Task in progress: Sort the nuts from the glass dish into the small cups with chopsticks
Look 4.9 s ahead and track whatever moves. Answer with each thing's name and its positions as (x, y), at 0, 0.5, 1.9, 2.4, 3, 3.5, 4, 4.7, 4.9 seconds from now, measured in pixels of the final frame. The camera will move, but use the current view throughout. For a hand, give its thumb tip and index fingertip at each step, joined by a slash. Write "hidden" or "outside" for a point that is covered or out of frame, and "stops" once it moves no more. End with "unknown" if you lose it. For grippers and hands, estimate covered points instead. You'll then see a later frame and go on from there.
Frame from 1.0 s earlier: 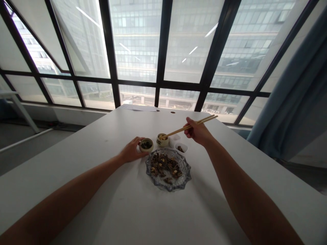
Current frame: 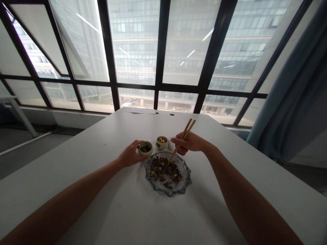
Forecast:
pair of wooden chopsticks: (182, 140) (182, 141) (183, 140) (184, 139) (182, 142) (189, 132) (183, 129) (182, 139) (182, 148)
right hand: (168, 142)/(177, 148) (170, 139)/(179, 147) (170, 138)/(180, 147) (171, 137)/(181, 146) (169, 142)/(179, 149) (183, 121)/(184, 134) (182, 118)/(178, 130) (172, 130)/(177, 142) (172, 143)/(177, 152)

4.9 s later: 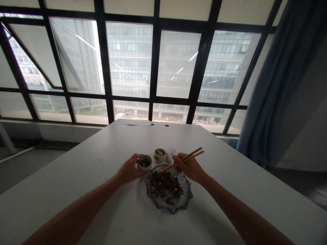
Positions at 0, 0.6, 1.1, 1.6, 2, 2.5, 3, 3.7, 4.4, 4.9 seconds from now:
pair of wooden chopsticks: (182, 161) (185, 171) (187, 165) (190, 162) (189, 163) (186, 165) (187, 164) (189, 162) (202, 153) (204, 152)
right hand: (172, 156)/(176, 165) (178, 160)/(179, 172) (182, 153)/(182, 166) (186, 151)/(185, 162) (184, 152)/(184, 164) (177, 159)/(181, 169) (180, 156)/(182, 168) (181, 155)/(182, 166) (195, 142)/(194, 153) (196, 144)/(197, 155)

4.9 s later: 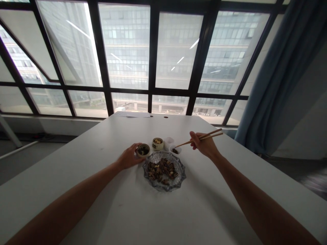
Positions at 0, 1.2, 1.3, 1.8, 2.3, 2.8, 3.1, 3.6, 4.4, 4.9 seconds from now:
pair of wooden chopsticks: (198, 139) (183, 151) (181, 153) (181, 151) (185, 144) (172, 158) (184, 147) (174, 156) (176, 157) (180, 154)
right hand: (190, 131)/(192, 142) (171, 144)/(174, 156) (168, 149)/(173, 159) (169, 147)/(173, 157) (181, 132)/(181, 143) (159, 157)/(161, 159) (175, 140)/(175, 152) (161, 157)/(167, 165) (164, 153)/(170, 162) (169, 147)/(173, 159)

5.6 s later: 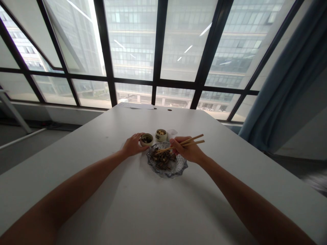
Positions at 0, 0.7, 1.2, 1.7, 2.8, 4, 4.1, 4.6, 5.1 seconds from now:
pair of wooden chopsticks: (180, 144) (184, 140) (190, 133) (202, 132) (187, 141) (183, 142) stops
right hand: (168, 140)/(173, 150) (175, 133)/(174, 143) (189, 122)/(185, 133) (192, 125)/(193, 135) (174, 136)/(179, 146) (172, 139)/(178, 148) (173, 137)/(179, 147) stops

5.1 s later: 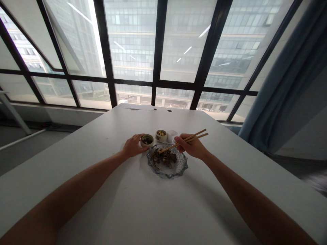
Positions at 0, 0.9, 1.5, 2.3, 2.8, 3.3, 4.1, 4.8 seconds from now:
pair of wooden chopsticks: (184, 142) (184, 128) (182, 133) (180, 136) (181, 135) (186, 131) (198, 127) (182, 139)
right hand: (174, 138)/(177, 146) (180, 122)/(180, 129) (173, 127)/(178, 137) (169, 133)/(174, 141) (170, 129)/(175, 139) (182, 118)/(182, 130) (190, 118)/(192, 129) (170, 134)/(178, 144)

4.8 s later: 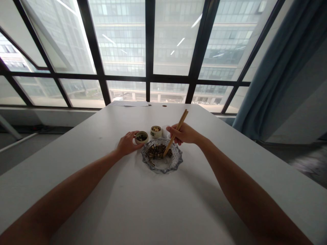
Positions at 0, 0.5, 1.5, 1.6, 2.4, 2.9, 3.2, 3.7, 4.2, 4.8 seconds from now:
pair of wooden chopsticks: (176, 133) (168, 139) (173, 135) (174, 135) (183, 122) (180, 126) (185, 125) (190, 120) (181, 135) (179, 132)
right hand: (163, 128)/(173, 138) (154, 142)/(164, 147) (159, 137)/(169, 144) (159, 137)/(169, 144) (176, 114)/(175, 124) (172, 120)/(173, 128) (178, 117)/(179, 126) (181, 110)/(180, 124) (166, 132)/(179, 141) (166, 131)/(175, 140)

